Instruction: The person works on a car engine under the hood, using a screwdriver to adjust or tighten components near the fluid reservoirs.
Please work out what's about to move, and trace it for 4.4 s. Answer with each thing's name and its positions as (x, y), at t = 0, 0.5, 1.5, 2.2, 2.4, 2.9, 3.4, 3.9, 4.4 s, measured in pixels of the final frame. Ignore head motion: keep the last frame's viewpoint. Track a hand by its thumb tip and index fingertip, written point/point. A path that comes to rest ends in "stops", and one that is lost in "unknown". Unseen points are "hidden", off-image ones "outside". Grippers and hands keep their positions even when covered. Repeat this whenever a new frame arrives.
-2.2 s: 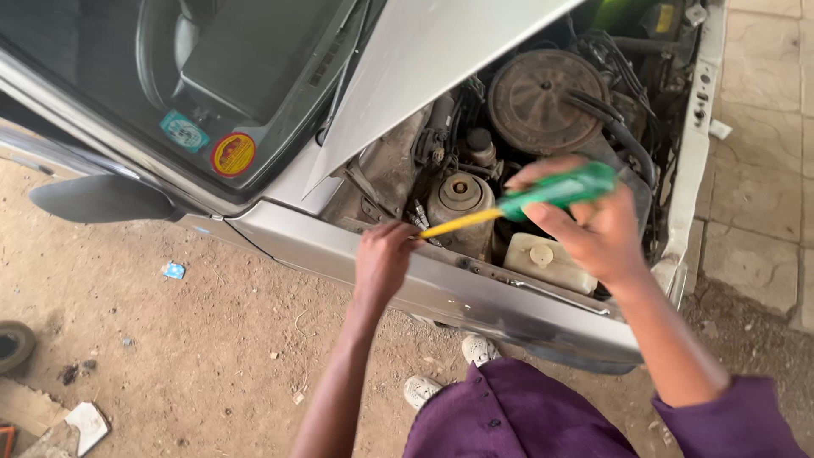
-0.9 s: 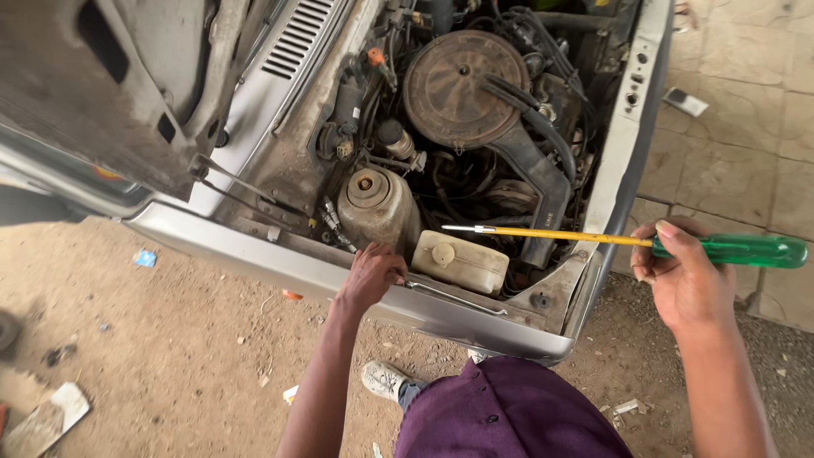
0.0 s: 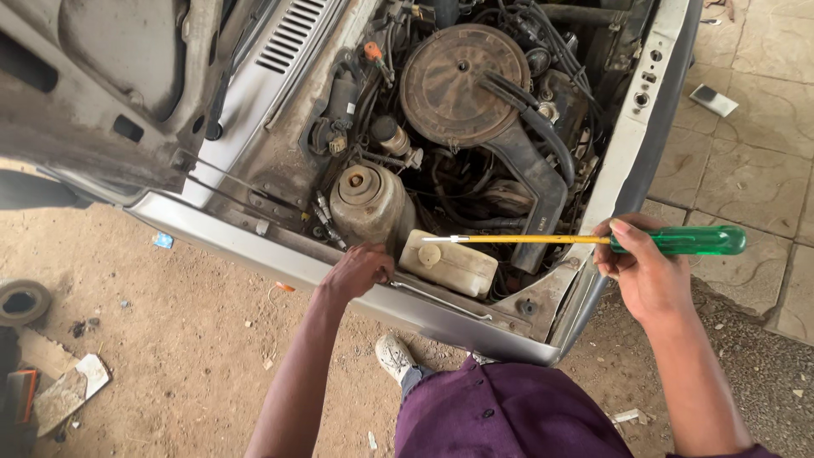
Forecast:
long screwdriver with green handle and yellow shaft: (585, 239) (580, 251) (575, 267) (564, 278) (557, 284) (552, 296) (546, 302) (533, 314) (531, 286)
left hand: (383, 276)/(389, 276) (391, 283)/(389, 277) (382, 238)/(388, 244) (399, 230)/(404, 236) (396, 229)/(401, 238) (391, 231)/(393, 240) (393, 233)/(393, 240) (390, 236)/(400, 239) (387, 242)/(398, 247)
right hand: (621, 225)/(606, 232) (617, 240)/(602, 246) (612, 257)/(596, 261) (604, 273)/(582, 277) (595, 283)/(575, 283) (589, 298)/(569, 294) (569, 305)/(553, 296) (542, 331)/(531, 313) (541, 291)/(532, 273)

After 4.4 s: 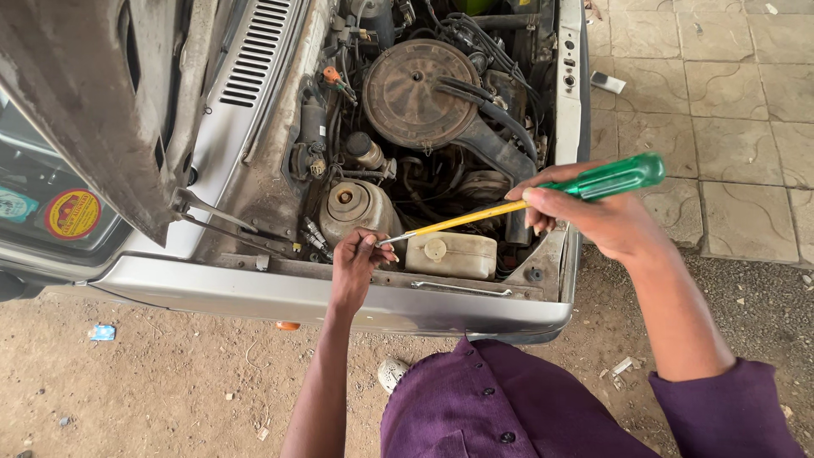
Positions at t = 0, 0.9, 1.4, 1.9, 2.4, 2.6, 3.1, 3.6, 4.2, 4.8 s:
long screwdriver with green handle and yellow shaft: (523, 204) (477, 226) (424, 232) (406, 226) (402, 228) (401, 229) (400, 231) (398, 239) (400, 232) (395, 221)
left hand: (371, 235)/(382, 239) (395, 276)/(399, 261) (385, 283)/(388, 268) (389, 284)/(389, 273) (386, 284)/(389, 277) (387, 284)/(393, 277) (388, 284)/(384, 276) (384, 276)/(385, 269) (397, 274)/(396, 265) (391, 266)/(391, 261)
right hand: (533, 201)/(519, 195) (466, 220)/(466, 228) (403, 233)/(412, 237) (382, 238)/(397, 240) (382, 241)/(399, 241) (383, 242)/(398, 243) (386, 245)/(422, 245) (381, 269)/(383, 230) (379, 248)/(385, 220) (370, 234)/(389, 189)

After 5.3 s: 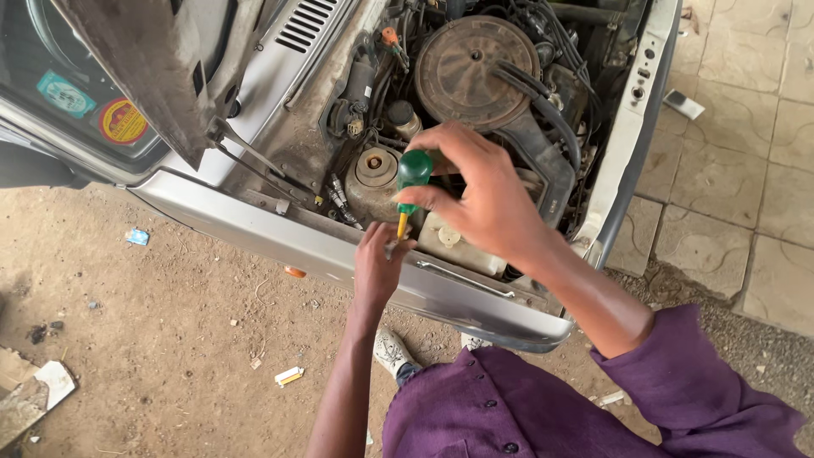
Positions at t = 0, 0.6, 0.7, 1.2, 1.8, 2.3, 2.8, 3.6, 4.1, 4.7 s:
long screwdriver with green handle and yellow shaft: (408, 197) (388, 189) (390, 189) (390, 198) (390, 198) (385, 199) (364, 205) (379, 194) (381, 185) (379, 183)
left hand: (411, 240)/(402, 231) (402, 235)/(389, 227) (399, 232)/(389, 231) (400, 229)/(392, 216) (402, 234)/(397, 232) (404, 235)/(397, 225) (380, 228)/(389, 221) (395, 222)/(381, 212) (393, 223)/(375, 213) (384, 220)/(379, 216)
right hand: (398, 201)/(400, 153) (381, 201)/(380, 151) (375, 197)/(381, 150) (369, 197)/(346, 171) (362, 219)/(366, 174) (360, 208)/(349, 172) (344, 214)/(324, 185) (347, 215)/(336, 169) (362, 193)/(381, 150) (363, 183)/(355, 136)

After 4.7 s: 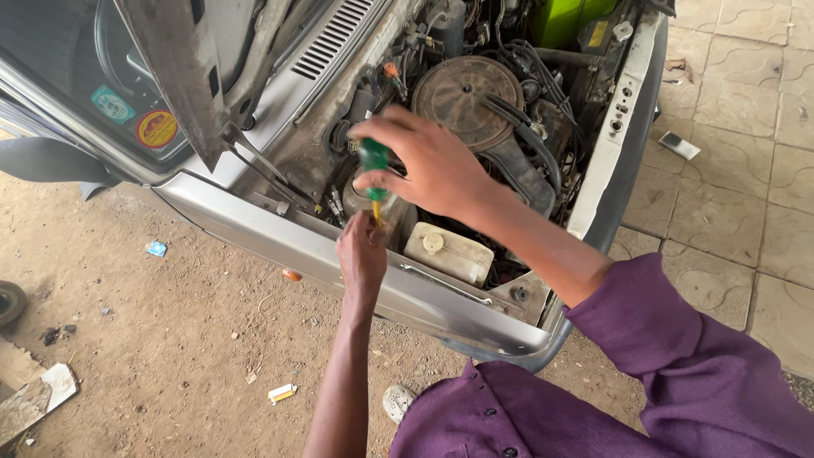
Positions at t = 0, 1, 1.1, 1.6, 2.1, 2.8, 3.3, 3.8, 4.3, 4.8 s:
long screwdriver with green handle and yellow shaft: (375, 186) (378, 184) (377, 184) (382, 185) (379, 185) (371, 190) (379, 186) (386, 178) (387, 188) (388, 212)
left hand: (379, 225)/(375, 221) (384, 226)/(376, 212) (382, 225)/(377, 225) (389, 217)/(389, 204) (393, 212)/(397, 213) (384, 215)/(392, 213) (400, 210)/(391, 195) (410, 171)/(400, 161) (404, 195)/(403, 183) (408, 206)/(412, 172)
right hand: (357, 178)/(353, 137) (364, 180)/(373, 146) (359, 180)/(358, 146) (354, 171)/(364, 156) (376, 172)/(355, 157) (363, 172)/(330, 154) (382, 161)/(350, 149) (390, 175)/(358, 161) (348, 178)/(343, 187) (365, 135)/(353, 160)

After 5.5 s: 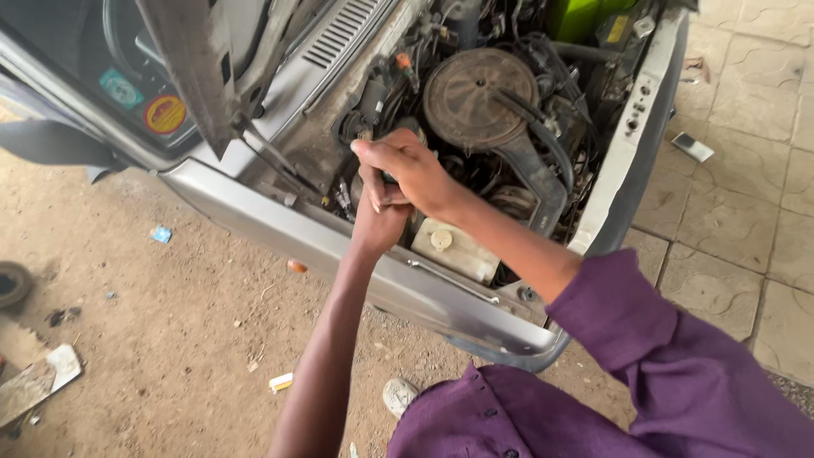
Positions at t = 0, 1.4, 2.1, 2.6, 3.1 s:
long screwdriver with green handle and yellow shaft: (388, 186) (386, 205) (396, 226) (396, 227) (390, 210)
left hand: (408, 196)/(399, 166) (410, 187)/(408, 175) (417, 223)/(424, 192) (412, 220)/(415, 196) (412, 190)/(401, 182)
right hand: (361, 145)/(379, 196) (360, 154)/(383, 199) (385, 155)/(387, 205) (369, 163)/(378, 205) (357, 177)/(395, 218)

